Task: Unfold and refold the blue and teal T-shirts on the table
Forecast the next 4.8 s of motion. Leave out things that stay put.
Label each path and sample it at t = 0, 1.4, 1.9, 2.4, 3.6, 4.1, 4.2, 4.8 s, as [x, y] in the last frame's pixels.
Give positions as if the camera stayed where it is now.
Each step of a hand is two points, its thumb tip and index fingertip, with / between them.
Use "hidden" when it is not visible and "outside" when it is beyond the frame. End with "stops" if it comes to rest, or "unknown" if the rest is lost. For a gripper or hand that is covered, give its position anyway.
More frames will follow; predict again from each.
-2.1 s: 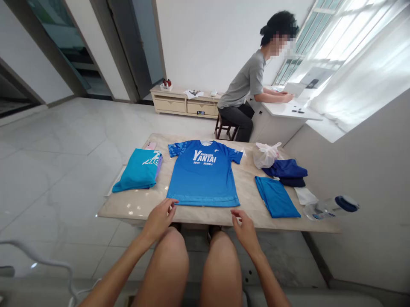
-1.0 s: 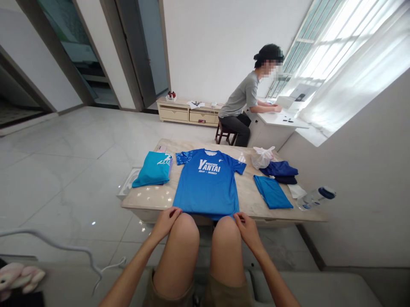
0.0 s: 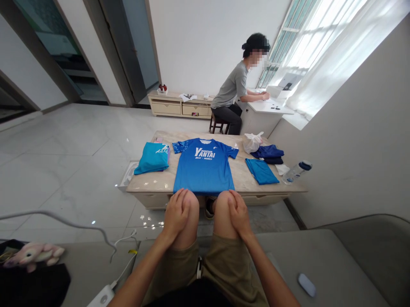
blue Yantai Marathon T-shirt: [204, 165] [205, 161] [205, 165] [206, 166] [207, 175] [207, 174] [207, 178] [208, 178]
left hand: [186, 200]/[188, 190] [188, 175]/[187, 167] [188, 181]/[187, 172] [191, 175]/[191, 173] [192, 178]/[193, 172] [192, 177]/[193, 170] [192, 178]/[193, 173] [189, 211]/[189, 194]
right hand: [231, 198]/[228, 191] [218, 178]/[220, 170] [221, 183]/[222, 175] [222, 176]/[221, 174] [223, 179]/[223, 173] [221, 179]/[223, 173] [221, 178]/[223, 175] [221, 211]/[231, 198]

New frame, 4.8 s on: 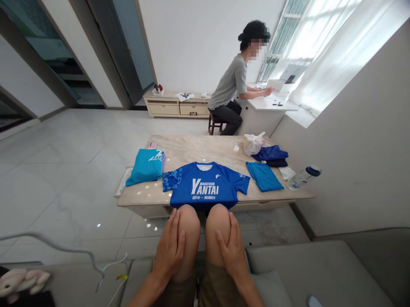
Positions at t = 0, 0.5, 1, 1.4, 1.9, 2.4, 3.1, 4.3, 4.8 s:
left hand: [182, 233]/[180, 214] [185, 236]/[190, 218] [192, 231]/[197, 212] [200, 230]/[205, 212] [199, 232]/[203, 214] [194, 231]/[197, 215] [182, 215]/[190, 211] [181, 215]/[191, 210] [182, 196]/[185, 195]
right hand: [218, 232]/[229, 214] [220, 231]/[230, 215] [220, 233]/[229, 215] [222, 234]/[232, 216] [223, 234]/[233, 217] [235, 220]/[231, 213] [240, 181]/[248, 183] [217, 182]/[217, 177] [227, 177]/[230, 172]

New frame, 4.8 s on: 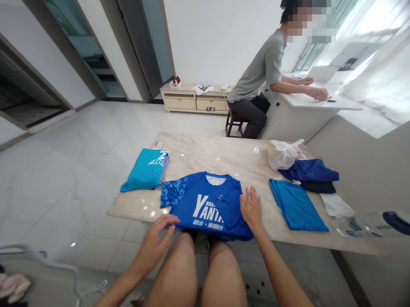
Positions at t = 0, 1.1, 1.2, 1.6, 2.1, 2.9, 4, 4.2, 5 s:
blue Yantai Marathon T-shirt: [210, 206] [214, 204] [215, 203] [213, 205] [212, 198] [210, 188] [209, 194] stops
left hand: [172, 225]/[178, 223] [195, 191]/[194, 186] [203, 196]/[203, 190] [189, 185]/[186, 181] [198, 172]/[195, 172] [179, 201]/[180, 203] [148, 268]/[159, 262] [151, 269]/[162, 262] [152, 281]/[163, 271]
right hand: [240, 196]/[245, 187] [248, 200]/[251, 192] [248, 199]/[251, 192] [250, 195]/[249, 192] [233, 171]/[240, 174] [247, 209]/[242, 207] [225, 284]/[228, 259] [224, 282]/[227, 258] [224, 291]/[230, 261]

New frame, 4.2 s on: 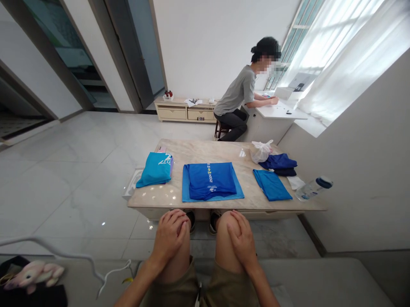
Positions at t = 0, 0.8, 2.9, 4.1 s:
left hand: [183, 222]/[189, 220] [186, 227]/[191, 223] [227, 178]/[227, 184] [230, 191]/[232, 192]
right hand: [231, 224]/[231, 213] [231, 227]/[233, 214] [224, 184]/[222, 184] [243, 169]/[243, 172]

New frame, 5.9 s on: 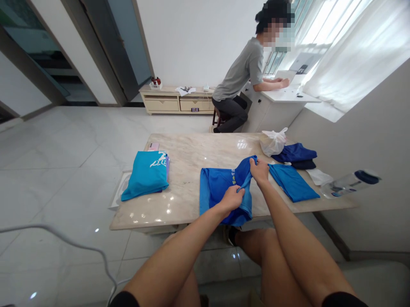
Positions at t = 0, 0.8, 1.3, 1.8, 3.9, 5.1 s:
blue Yantai Marathon T-shirt: [224, 189] [221, 196] [214, 198] [214, 198] [209, 192] [141, 157]
left hand: [247, 189]/[247, 193] [206, 208]/[204, 207] [199, 198]/[196, 198] [218, 189]/[208, 191] [215, 183]/[207, 183] [133, 168]/[131, 173]
right hand: [251, 159]/[250, 163] [214, 170]/[214, 172] [234, 183]/[236, 188] [230, 194]/[239, 196] [228, 184]/[227, 182] [225, 185]/[224, 185]

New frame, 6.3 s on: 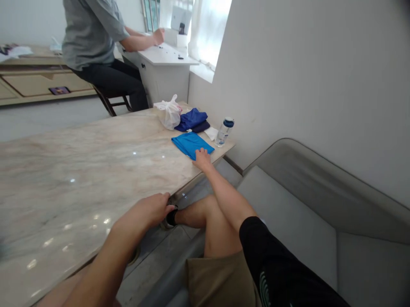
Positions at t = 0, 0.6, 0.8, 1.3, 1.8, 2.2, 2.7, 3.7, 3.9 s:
teal-blue T-shirt: [192, 144] [182, 137] [138, 156] [57, 233] [51, 195] [87, 213] [78, 197] [67, 221] [92, 220]
left hand: [175, 205]/[170, 202] [142, 177]/[142, 171] [95, 176]/[80, 160] [34, 201]/[45, 208] outside [46, 196]/[47, 199] unknown
right hand: [194, 160]/[195, 154] [192, 118]/[191, 117] [157, 115]/[156, 119] [93, 135]/[116, 139] [139, 122]/[150, 128] [114, 201]/[110, 183] [97, 205]/[92, 193] [140, 188]/[157, 192] [132, 200]/[140, 195]

